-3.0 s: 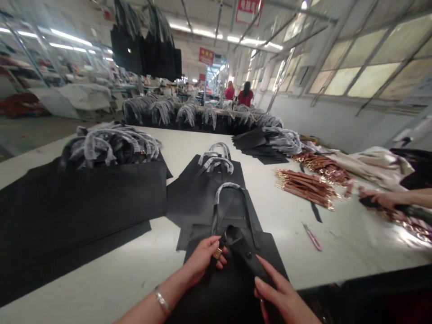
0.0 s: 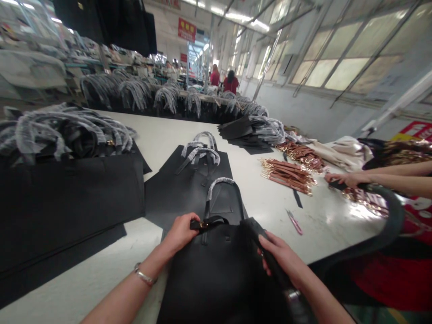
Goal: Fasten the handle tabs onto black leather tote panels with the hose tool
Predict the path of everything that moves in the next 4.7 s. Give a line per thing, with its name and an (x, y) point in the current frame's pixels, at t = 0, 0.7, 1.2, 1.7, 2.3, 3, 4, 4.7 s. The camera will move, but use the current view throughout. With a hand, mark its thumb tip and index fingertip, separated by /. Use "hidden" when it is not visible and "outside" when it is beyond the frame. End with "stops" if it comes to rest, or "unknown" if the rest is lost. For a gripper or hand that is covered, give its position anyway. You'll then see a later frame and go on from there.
black hose tool with flat nozzle: (267, 252) (291, 267) (305, 272) (293, 265) (255, 267) (254, 259) (222, 247) (212, 250)
black leather tote panel with wrapped handle: (213, 277) (140, 254) (150, 241) (186, 271) (202, 285) (202, 286) (198, 283) (199, 283)
left hand: (197, 230)/(201, 224) (131, 170)/(162, 168) (145, 122)/(174, 127) (232, 191)/(225, 201) (207, 253)/(212, 242) (208, 254)/(213, 246) (217, 281)/(218, 277) (217, 285)/(219, 278)
right hand: (259, 236)/(257, 238) (286, 261)/(283, 250) (301, 266)/(296, 253) (290, 261)/(288, 249) (247, 258)/(243, 252) (249, 251)/(246, 240) (214, 239)/(213, 234) (201, 250)/(199, 239)

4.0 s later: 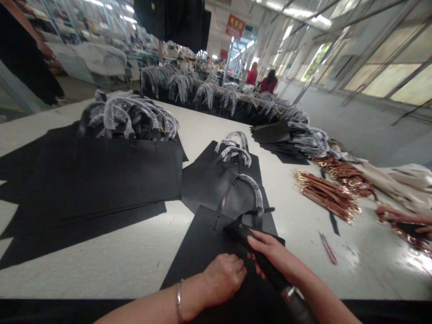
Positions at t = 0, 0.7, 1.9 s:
black hose tool with flat nozzle: (254, 249) (247, 249) (263, 254)
right hand: (249, 239)/(243, 234) (238, 247)/(231, 235) (255, 246)/(250, 237)

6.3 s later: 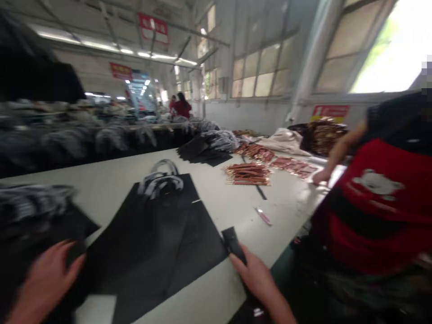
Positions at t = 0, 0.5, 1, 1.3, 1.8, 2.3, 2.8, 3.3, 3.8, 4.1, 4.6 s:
black hose tool with flat nozzle: (236, 253) (237, 258) (253, 264) (250, 273) (231, 247) (225, 242) (219, 241) (217, 257) (226, 253) (232, 260) (230, 262)
black leather tote panel with wrapped handle: (138, 248) (138, 261) (139, 316) (138, 314) (151, 318) (152, 315) (155, 314) (166, 304) (187, 298) (192, 307) (192, 314)
right hand: (232, 257)/(234, 248) (230, 256)/(235, 246) (246, 261)/(247, 249) (240, 262)/(240, 262) (219, 233)/(221, 237) (210, 231)/(214, 239) (210, 233)/(213, 236) (209, 251)/(210, 246) (220, 248)/(222, 241) (230, 257)/(230, 250) (226, 256)/(227, 247)

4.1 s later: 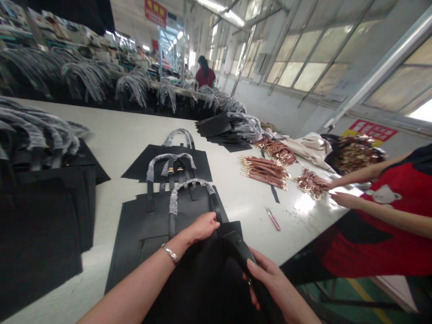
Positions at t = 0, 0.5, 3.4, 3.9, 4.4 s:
black hose tool with flat nozzle: (246, 258) (244, 260) hidden hidden (253, 264)

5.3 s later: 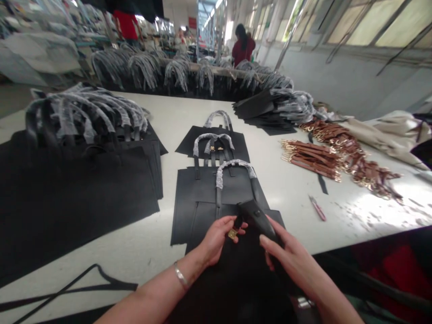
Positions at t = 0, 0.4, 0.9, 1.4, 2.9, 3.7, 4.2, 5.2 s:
black hose tool with flat nozzle: (265, 230) (273, 248) (266, 255) (278, 243) (216, 213) (242, 210) (235, 229) (233, 235)
black leather tote panel with wrapped handle: (236, 274) (238, 280) (238, 280) (234, 269) (235, 252) (231, 252) (241, 259) (252, 271)
left hand: (238, 221)/(242, 221) (248, 237)/(245, 231) (245, 241)/(246, 235) (234, 217)/(237, 206) (239, 248)/(240, 244) (205, 213)/(204, 204) (205, 209)/(203, 204) (213, 221)/(214, 213)
right hand: (263, 241)/(262, 221) (278, 265)/(272, 242) (265, 259)/(260, 236) (273, 245)/(271, 229) (205, 212)/(205, 212) (235, 212)/(238, 197) (231, 237)/(228, 212) (227, 234)/(223, 212)

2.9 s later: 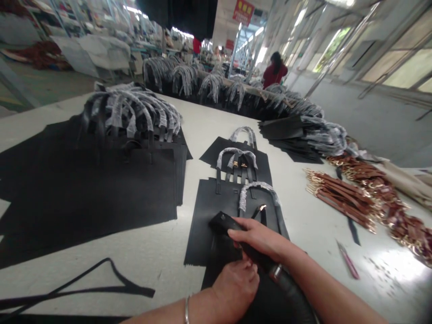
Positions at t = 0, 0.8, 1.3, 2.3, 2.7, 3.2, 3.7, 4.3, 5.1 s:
black hose tool with flat nozzle: (242, 239) (270, 243) (261, 266) (260, 273) (262, 270) (295, 255) outside outside hidden
black leather tote panel with wrapped handle: (250, 288) (249, 289) (258, 301) outside outside (245, 283) (245, 260) (248, 250) (243, 245)
left hand: (256, 286)/(257, 281) (224, 233)/(223, 222) (223, 228)/(222, 221) (235, 247)/(235, 237) (238, 248)/(237, 238) (230, 222)/(227, 226) (218, 205)/(215, 210) (216, 202)/(212, 209) (217, 192)/(215, 195)
right hand: (231, 236)/(229, 235) (265, 245)/(264, 225) (258, 275)/(253, 241) (257, 272)/(248, 240) (262, 273)/(253, 240) (295, 267)/(289, 239) outside outside unknown

